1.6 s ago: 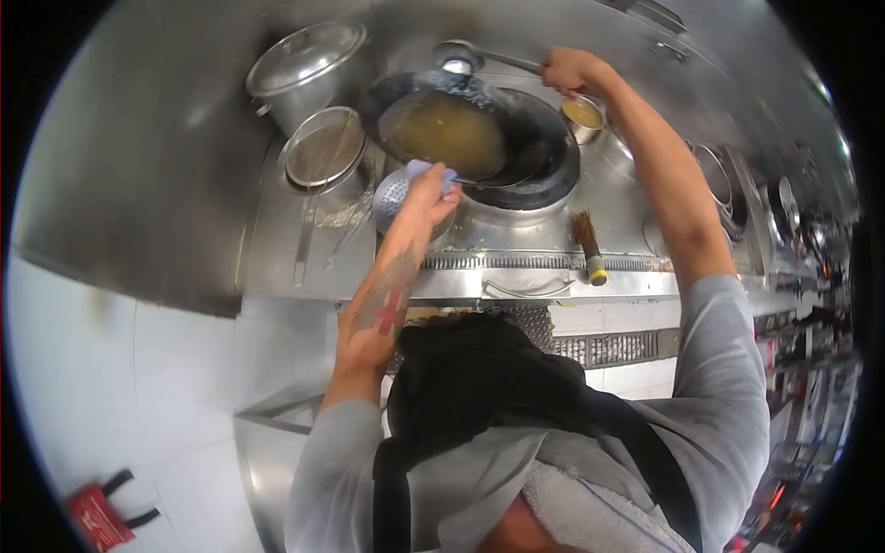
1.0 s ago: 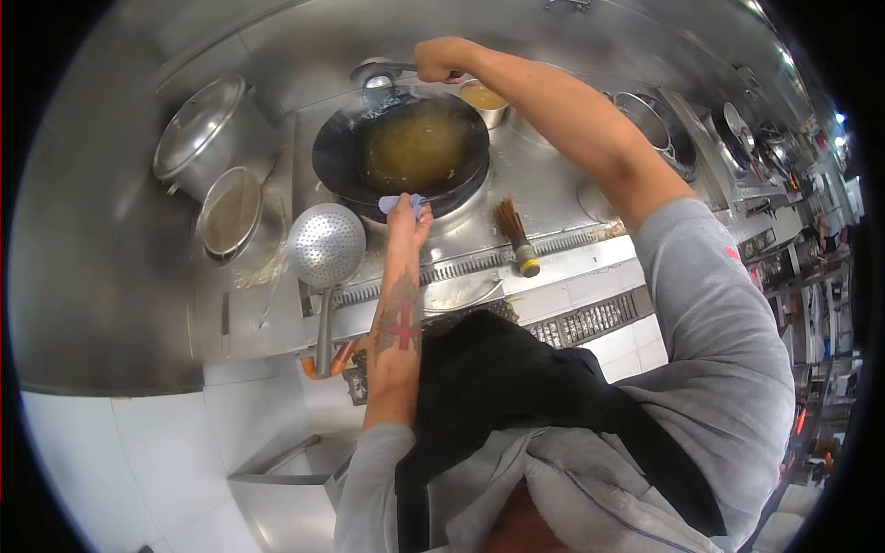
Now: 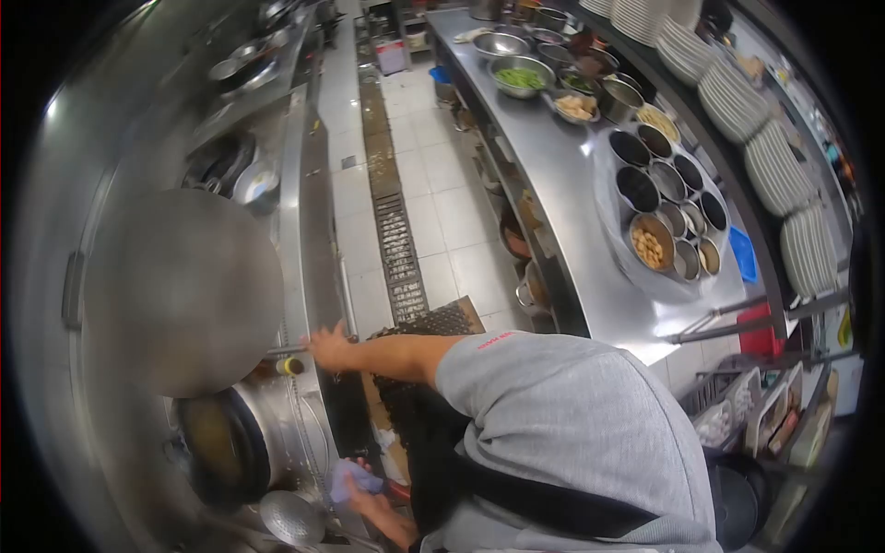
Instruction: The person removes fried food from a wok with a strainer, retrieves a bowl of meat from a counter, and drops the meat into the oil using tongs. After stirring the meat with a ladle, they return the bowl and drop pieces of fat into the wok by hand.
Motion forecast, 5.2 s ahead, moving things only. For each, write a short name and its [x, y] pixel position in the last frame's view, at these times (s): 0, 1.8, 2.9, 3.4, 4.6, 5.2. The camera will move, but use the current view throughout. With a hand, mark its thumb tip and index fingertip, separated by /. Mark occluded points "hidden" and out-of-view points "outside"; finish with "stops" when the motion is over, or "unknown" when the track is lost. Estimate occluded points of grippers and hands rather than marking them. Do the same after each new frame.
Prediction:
long steel ladle: [288, 348] [236, 457] stops
purple cloth: [354, 480] [330, 502] [323, 510] stops
handful of raw fat pieces: hidden [441, 87] [264, 492] [264, 515] [263, 516] [278, 531]
left hand: [346, 472]/[347, 463] [324, 499]/[337, 508] [256, 496]/[254, 488] [258, 510]/[254, 513] [263, 510]/[256, 509] [274, 528]/[265, 527]
right hand: [323, 357]/[306, 335] [433, 86]/[430, 90] [246, 475]/[247, 473] [192, 442]/[194, 441] [236, 508]/[238, 506] [195, 464]/[202, 462]

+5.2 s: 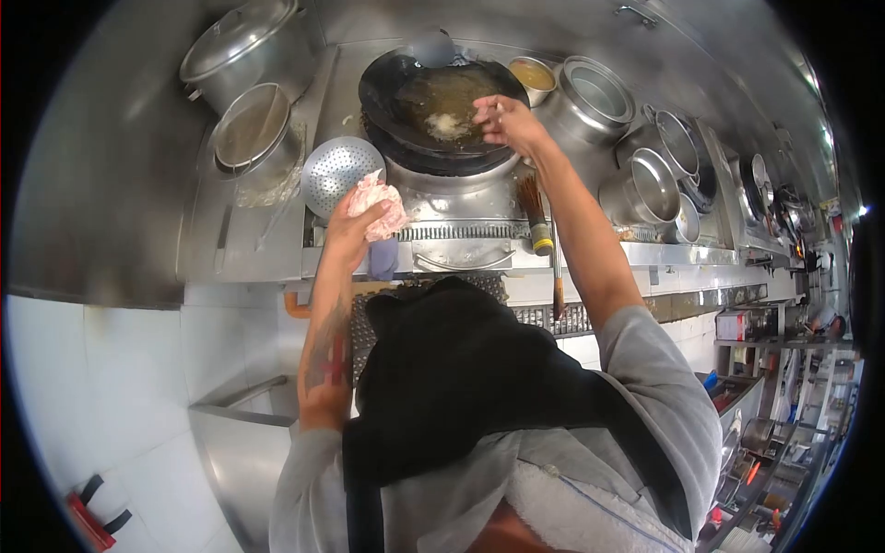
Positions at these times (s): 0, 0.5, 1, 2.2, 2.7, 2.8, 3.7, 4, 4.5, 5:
handful of raw fat pieces: [378, 207] [394, 206] [399, 202] [396, 179] [386, 191] [373, 203] [400, 207] [384, 192] [398, 210] [409, 199]
left hand: [387, 205]/[382, 184] [404, 204]/[391, 179] [403, 203]/[404, 175] [407, 189]/[399, 160] [396, 196]/[385, 165] [384, 205]/[371, 175] [403, 194]/[406, 183] [376, 178]/[383, 168] [393, 202]/[396, 188] [415, 203]/[407, 178]
right hand: [480, 106]/[477, 114] [447, 144]/[440, 135] [446, 172]/[438, 167] [425, 163]/[421, 156] [465, 106]/[467, 96] [492, 79]/[492, 72] [416, 193]/[405, 177] [459, 127]/[450, 131] [480, 121]/[481, 103] [425, 185]/[419, 172]

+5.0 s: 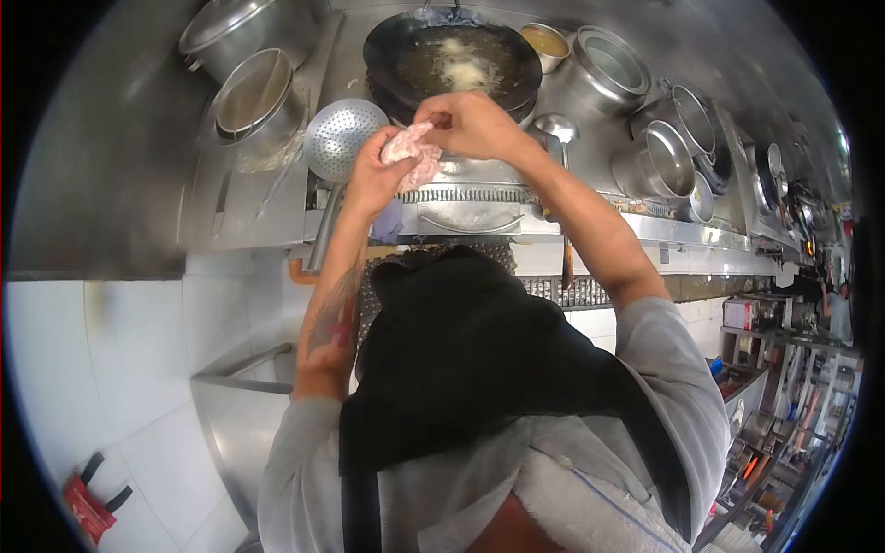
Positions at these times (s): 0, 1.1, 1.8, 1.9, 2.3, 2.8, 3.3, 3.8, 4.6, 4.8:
handful of raw fat pieces: [412, 153] [384, 166] [411, 171] [416, 169] [358, 156] [376, 158] [360, 152] [373, 164] stops
left hand: [418, 158]/[411, 132] [366, 158]/[386, 144] [426, 161]/[424, 150] [425, 159]/[425, 147] [352, 147]/[360, 133] [386, 164]/[376, 135] [371, 145]/[365, 130] [372, 160]/[376, 143] [384, 160]/[384, 141] [367, 159]/[377, 138]
right hand: [429, 138]/[423, 125] [512, 31]/[500, 34] [420, 155]/[413, 140] [442, 139]/[434, 129] [552, 44]/[543, 46] [454, 87]/[462, 68] [486, 99]/[477, 92] [506, 53]/[498, 52] [447, 117]/[446, 111] [521, 47]/[511, 48]

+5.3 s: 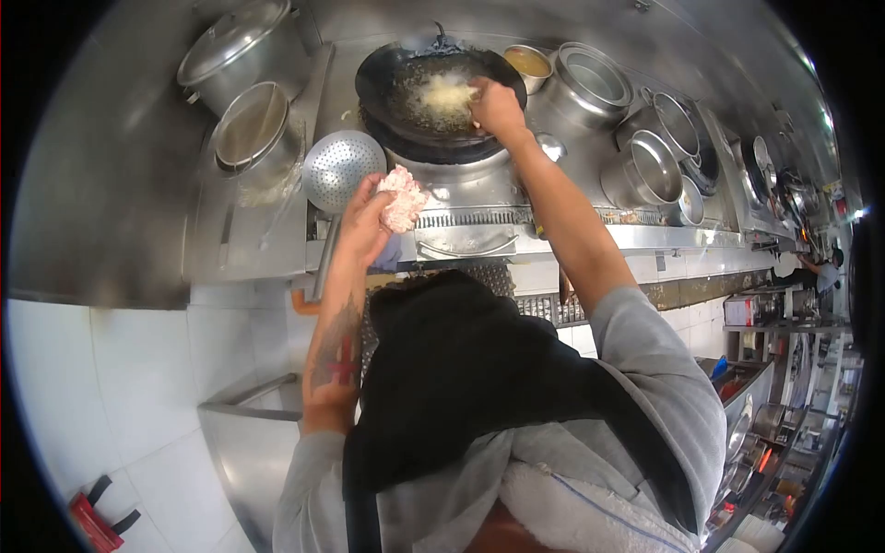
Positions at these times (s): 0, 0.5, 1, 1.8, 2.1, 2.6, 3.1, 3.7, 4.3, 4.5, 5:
handful of raw fat pieces: [401, 199] [392, 192] [358, 198] [402, 182] [401, 187] [355, 185] [383, 169] [362, 180] [400, 192] [401, 182] [355, 180]
left hand: [393, 192]/[396, 175] [403, 194]/[393, 176] [343, 194]/[359, 182] [409, 187]/[400, 170] [401, 191]/[395, 179] [352, 195]/[349, 170] [389, 173]/[383, 158] [367, 180]/[367, 169] [391, 195]/[400, 182] [404, 189]/[402, 178] [348, 184]/[350, 171]
right hand: [471, 106]/[468, 90] [446, 150]/[440, 142] [470, 82]/[487, 83] [416, 175]/[409, 171] [437, 150]/[434, 146] [483, 86]/[482, 79] [407, 179]/[400, 154] [517, 91]/[508, 94] [427, 123]/[423, 106] [412, 184]/[402, 169] [473, 107]/[463, 116]

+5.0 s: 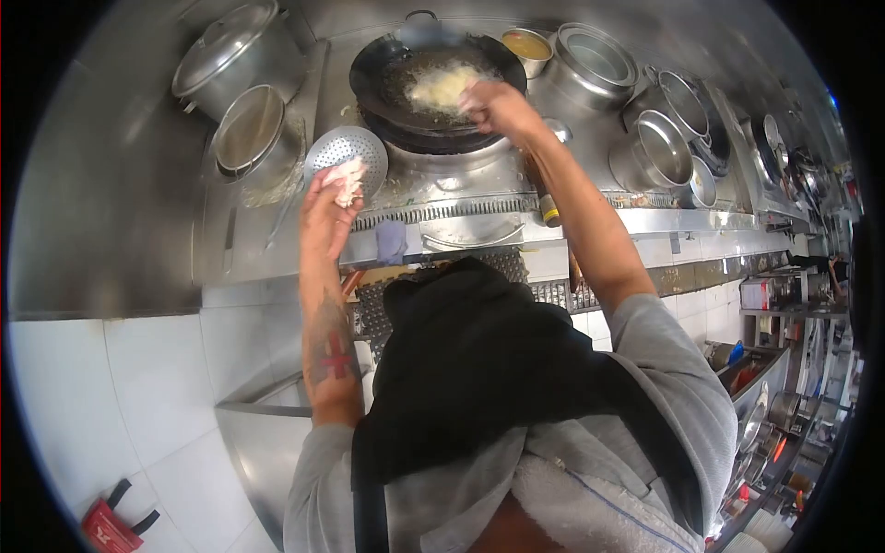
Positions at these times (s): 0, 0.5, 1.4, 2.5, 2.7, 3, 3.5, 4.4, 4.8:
handful of raw fat pieces: [346, 180] [364, 185] [347, 185] [411, 87] [477, 63] hidden hidden hidden hidden
left hand: [341, 184]/[342, 171] [350, 185]/[362, 167] [336, 172]/[347, 167] [413, 39]/[417, 23] outside unknown
right hand: [463, 95]/[455, 106] [468, 99]/[469, 84] [488, 66]/[482, 68] [590, 233]/[594, 224] [633, 283]/[633, 276] [673, 326]/[673, 321] [704, 358]/[704, 355] [729, 251]/[728, 252] [707, 159]/[703, 156]

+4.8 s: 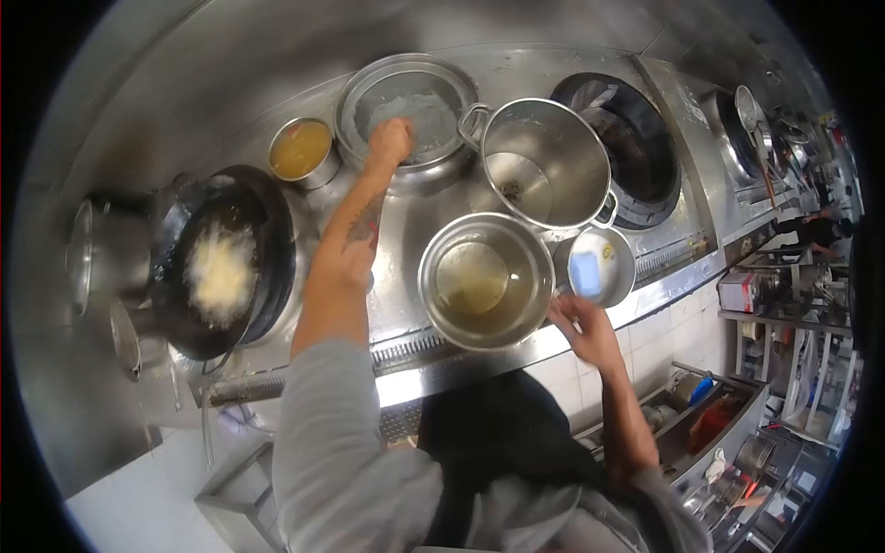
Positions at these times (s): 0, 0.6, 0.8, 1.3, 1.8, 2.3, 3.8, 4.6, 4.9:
fine mesh strainer: [124, 339] [124, 339] [124, 339] [124, 339] [124, 339] [124, 339] hidden [133, 303] [106, 276]
left hand: [415, 138]/[415, 139] [398, 304]/[395, 296] [384, 311]/[381, 304] [398, 218]/[388, 210] [397, 246]/[390, 230] [333, 492]/[324, 483] [165, 471]/[164, 463] [133, 394]/[134, 389] [127, 393]/[125, 386]
right hand: [555, 313]/[556, 299] [398, 127]/[399, 127] [397, 121]/[398, 123] [405, 143]/[406, 146] [399, 184]/[391, 179] [338, 455]/[329, 447] [314, 447]/[320, 435] [404, 539]/[410, 530] [403, 533]/[406, 529]

